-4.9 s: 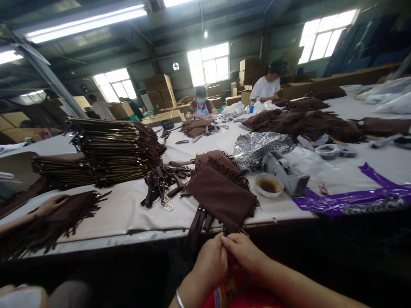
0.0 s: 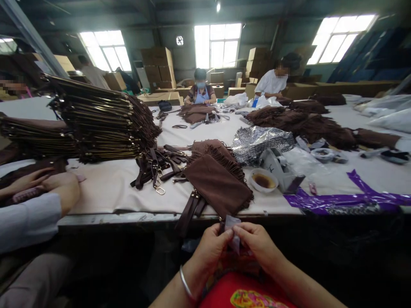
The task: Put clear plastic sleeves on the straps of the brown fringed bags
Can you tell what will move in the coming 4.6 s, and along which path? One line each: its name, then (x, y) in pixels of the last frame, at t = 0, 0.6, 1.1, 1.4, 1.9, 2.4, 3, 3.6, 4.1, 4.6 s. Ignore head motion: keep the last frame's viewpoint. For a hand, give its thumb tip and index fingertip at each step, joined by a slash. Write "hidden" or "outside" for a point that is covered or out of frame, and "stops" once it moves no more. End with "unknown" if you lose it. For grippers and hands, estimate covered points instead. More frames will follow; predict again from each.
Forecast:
clear plastic sleeve: (233, 233) (235, 252) (233, 253) (230, 248) (223, 248) (218, 244) (220, 241) (219, 237) (221, 224) (215, 224)
left hand: (235, 230)/(235, 231) (232, 225)/(229, 236) (231, 227)/(227, 238) (227, 225)/(226, 237) (220, 235)/(217, 242) (218, 231)/(214, 237) (219, 227)/(217, 232) (217, 224)/(216, 229) (225, 222)/(222, 234) (219, 226)/(219, 235)
right hand: (234, 229)/(234, 238) (237, 255)/(241, 267) (236, 256)/(240, 268) (231, 248)/(230, 256) (229, 240)/(232, 257) (224, 244)/(227, 258) (226, 239)/(227, 252) (225, 235)/(226, 246) (224, 230)/(223, 242) (220, 226)/(220, 228)

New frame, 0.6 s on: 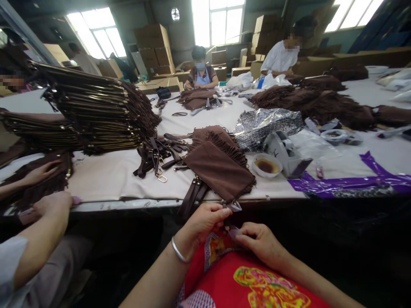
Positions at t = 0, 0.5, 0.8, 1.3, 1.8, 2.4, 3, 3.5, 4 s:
clear plastic sleeve: (234, 233) (233, 234) (229, 229) (222, 230) (217, 226) (219, 223) (219, 220) (220, 208) (214, 208)
left hand: (230, 209)/(227, 219) (230, 210)/(226, 221) (225, 209)/(226, 220) (219, 218)/(217, 224) (217, 214)/(213, 220) (218, 210)/(216, 215) (216, 208)/(216, 213) (224, 206)/(222, 217) (218, 210)/(218, 218)
right hand: (236, 236)/(239, 246) (235, 237)/(239, 247) (230, 229)/(229, 237) (228, 222)/(231, 237) (223, 226)/(226, 238) (225, 221)/(226, 233) (225, 218)/(225, 228) (223, 214)/(223, 225) (219, 209)/(219, 212)

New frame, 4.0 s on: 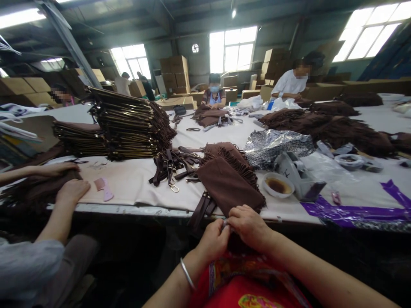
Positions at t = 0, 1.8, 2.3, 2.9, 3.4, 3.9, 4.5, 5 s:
clear plastic sleeve: (225, 223) hidden hidden (227, 225) (224, 228) stops
piece of clear tape: hidden hidden (323, 190) (287, 207) (225, 227) hidden hidden hidden
right hand: (230, 225)/(230, 228) (312, 170)/(313, 175) (326, 187)/(328, 194) (286, 211)/(289, 220) (225, 228)/(229, 239) (227, 232)/(223, 232) (226, 227)/(223, 214) (225, 227)/(223, 214)

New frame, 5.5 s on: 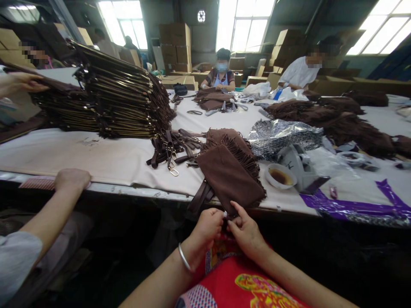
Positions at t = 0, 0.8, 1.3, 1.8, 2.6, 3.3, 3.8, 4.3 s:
clear plastic sleeve: (225, 215) (225, 218) (239, 226) (242, 223) (242, 222) (237, 217) (217, 217) (222, 194)
left hand: (226, 214)/(224, 218) (227, 220)/(224, 207) (219, 218)/(221, 216) (235, 224)/(232, 218) (232, 218)/(232, 219) (232, 221)/(230, 219) (235, 216)/(234, 217) (232, 219)/(232, 218)
right hand: (230, 221)/(231, 202) (232, 222)/(232, 234) (235, 220)/(235, 226) (236, 219)/(237, 225) (237, 219)/(237, 224) (232, 213)/(233, 220) (232, 217)/(221, 208) (229, 203)/(230, 204)

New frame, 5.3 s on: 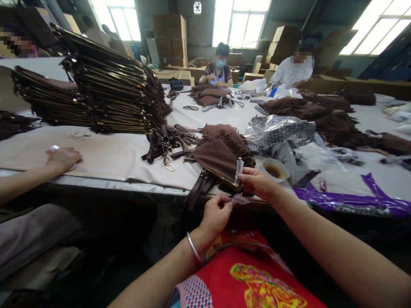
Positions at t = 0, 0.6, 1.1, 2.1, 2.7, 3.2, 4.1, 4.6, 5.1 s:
brown fringed bag: (220, 164) (220, 165) (226, 168) (227, 172) stops
clear plastic sleeve: (240, 199) (239, 203) hidden hidden hidden hidden hidden hidden (230, 209)
clear plastic sleeve: (239, 172) (235, 175) (219, 206) (223, 209) (222, 208) (224, 208) (223, 206) (224, 209) (216, 205)
left hand: (233, 203)/(232, 204) (228, 196)/(227, 194) (220, 202)/(223, 208) (227, 208)/(224, 218) (223, 210)/(222, 217) (223, 210)/(223, 217) (228, 209)/(229, 219) (228, 213)/(231, 218) (221, 209)/(218, 214)
right hand: (238, 176)/(237, 176) (234, 182)/(232, 182) (226, 205)/(219, 202) (224, 206)/(226, 212) (228, 209)/(227, 213) (227, 209)/(229, 214) (225, 207)/(225, 212) (226, 206)/(221, 208) (232, 220)/(232, 211)

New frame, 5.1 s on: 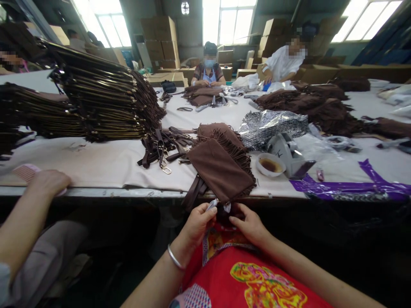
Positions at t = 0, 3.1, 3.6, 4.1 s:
left hand: (217, 209)/(215, 214) (208, 161)/(207, 165) (210, 173)/(208, 173) (223, 179)/(218, 185)

